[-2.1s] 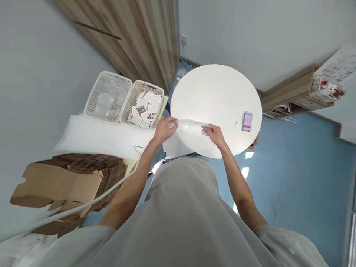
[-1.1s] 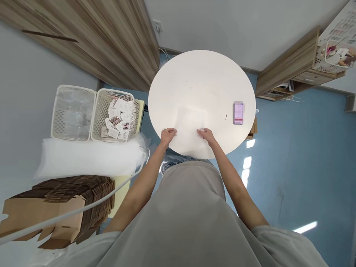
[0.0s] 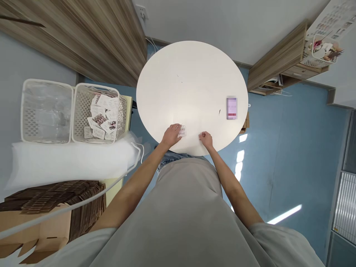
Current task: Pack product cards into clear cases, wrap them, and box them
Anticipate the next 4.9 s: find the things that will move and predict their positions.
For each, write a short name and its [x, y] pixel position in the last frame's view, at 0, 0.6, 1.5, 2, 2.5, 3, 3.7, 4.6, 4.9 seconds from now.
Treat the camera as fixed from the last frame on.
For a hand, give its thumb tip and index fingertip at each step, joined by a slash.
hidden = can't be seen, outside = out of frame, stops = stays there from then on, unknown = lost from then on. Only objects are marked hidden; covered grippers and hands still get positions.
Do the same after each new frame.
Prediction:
white foam wrap sheet: [188, 126] [188, 126] [181, 126] [181, 126] [182, 128] [183, 128] [184, 125] [183, 129] [182, 123]
left hand: [180, 136]/[182, 126] [184, 137]/[184, 126] [175, 131]/[176, 132] [175, 131]/[175, 132] [175, 131]/[178, 129] [180, 139]/[181, 129] [181, 140]/[188, 131] [183, 135]/[184, 133] [181, 131]/[179, 132]
right hand: [200, 135]/[200, 135] [195, 133]/[195, 134] [180, 134]/[181, 135] [185, 133]/[187, 133] [186, 133]/[188, 134] [187, 134]/[189, 134] [187, 135]/[189, 135] [188, 134]/[187, 132] [187, 130]/[188, 131]

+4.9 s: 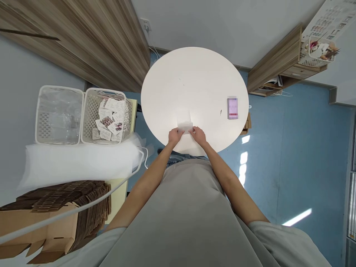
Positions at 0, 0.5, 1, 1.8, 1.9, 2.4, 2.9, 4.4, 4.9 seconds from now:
white foam wrap sheet: [185, 124] [185, 124] [184, 122] [185, 128] [185, 127] [183, 126] [186, 131] [162, 129] [162, 129]
left hand: [184, 131]/[182, 133] [182, 128]/[180, 123] [185, 135]/[186, 125] [185, 134]/[184, 131] [183, 131]/[182, 132] [181, 129]/[180, 131] [183, 134]/[179, 132] [155, 148]/[154, 143] [136, 167]/[137, 164]
right hand: [190, 131]/[190, 131] [190, 127]/[189, 124] [188, 135]/[185, 127] [189, 135]/[188, 131] [189, 130]/[189, 128] [189, 125]/[186, 119] [189, 136]/[191, 135] [164, 143]/[166, 146] [151, 161]/[155, 163]

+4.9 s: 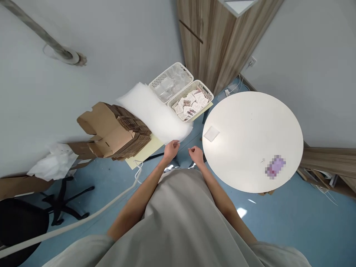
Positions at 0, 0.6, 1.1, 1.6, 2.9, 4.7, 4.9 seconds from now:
brown cardboard mailer box: [106, 131] [106, 131] [106, 131] [105, 127] [149, 117] [228, 149] [228, 149]
left hand: [179, 144]/[180, 142] [129, 128]/[129, 121] [122, 133]/[117, 122] unknown
right hand: [189, 148]/[190, 152] [147, 136]/[149, 140] [132, 137]/[133, 139] [123, 139]/[123, 132] [157, 131]/[163, 134] [237, 149]/[249, 147] [239, 150]/[251, 150]

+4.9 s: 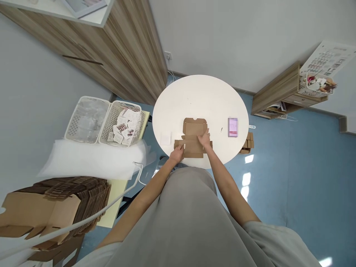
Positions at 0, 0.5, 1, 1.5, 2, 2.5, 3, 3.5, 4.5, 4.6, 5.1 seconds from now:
left hand: [182, 158]/[185, 149] [183, 154]/[184, 143] [182, 152]/[183, 141] [183, 150]/[186, 146] [178, 147]/[178, 147] [184, 147]/[183, 147] [182, 148]/[182, 147] [182, 147]/[184, 146] [183, 148]/[184, 146] [183, 148]/[184, 146] [169, 140]/[159, 138]
right hand: [198, 136]/[208, 128] [194, 144]/[204, 131] [192, 161]/[199, 138] [195, 154]/[199, 138] [194, 154]/[199, 138] [195, 155]/[198, 137] [194, 155]/[198, 138] [212, 149]/[211, 150] [205, 146]/[204, 146] [205, 146]/[204, 146] [207, 145]/[208, 149]

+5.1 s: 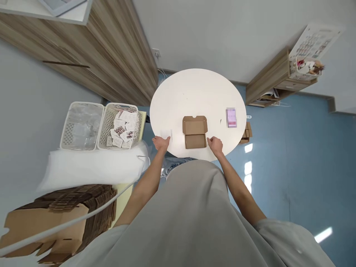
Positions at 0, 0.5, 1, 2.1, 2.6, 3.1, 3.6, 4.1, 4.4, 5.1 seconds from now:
white foam wrap sheet: [166, 135] [173, 135] [194, 139] [199, 139] [198, 136] [198, 136] hidden hidden hidden hidden
brown cardboard mailer box: [195, 133] [195, 133] [195, 133] [194, 133] [194, 134] [196, 131] [196, 137] [196, 141] stops
left hand: [169, 137]/[159, 137] [169, 138]/[164, 135] [187, 138]/[186, 135] [189, 137]/[189, 136] [185, 125]/[179, 122] [188, 128]/[184, 118] [188, 145]/[187, 135] [188, 150]/[189, 146] [188, 148]/[189, 148] [188, 147]/[189, 145]
right hand: [208, 138]/[209, 142] [212, 138]/[212, 140] [198, 136]/[197, 129] [201, 136]/[202, 138] [202, 124]/[204, 123] [204, 125]/[206, 118] [207, 145]/[204, 141] [201, 151]/[203, 152] [204, 149]/[204, 154] [207, 148]/[203, 144]

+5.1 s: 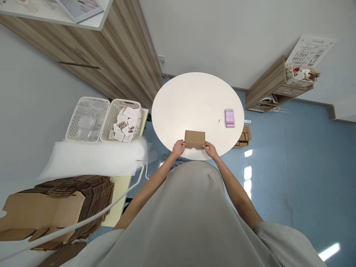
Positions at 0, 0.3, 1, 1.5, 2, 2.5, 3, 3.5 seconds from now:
brown cardboard mailer box: [195, 139] [194, 141] [193, 139] [193, 138] [193, 142] [192, 151] [207, 166] [229, 173]
left hand: [185, 144]/[187, 142] [184, 141]/[185, 139] [184, 141]/[184, 137] [183, 140]/[184, 135] [184, 146]/[183, 141] [184, 155]/[184, 153] [196, 166]/[196, 162] [218, 171]/[216, 167]
right hand: [204, 145]/[201, 142] [205, 141]/[203, 141] [203, 138]/[202, 136] [204, 137]/[203, 135] [203, 145]/[202, 142] [200, 155]/[203, 155] [213, 178]/[217, 176] [235, 186]/[236, 185]

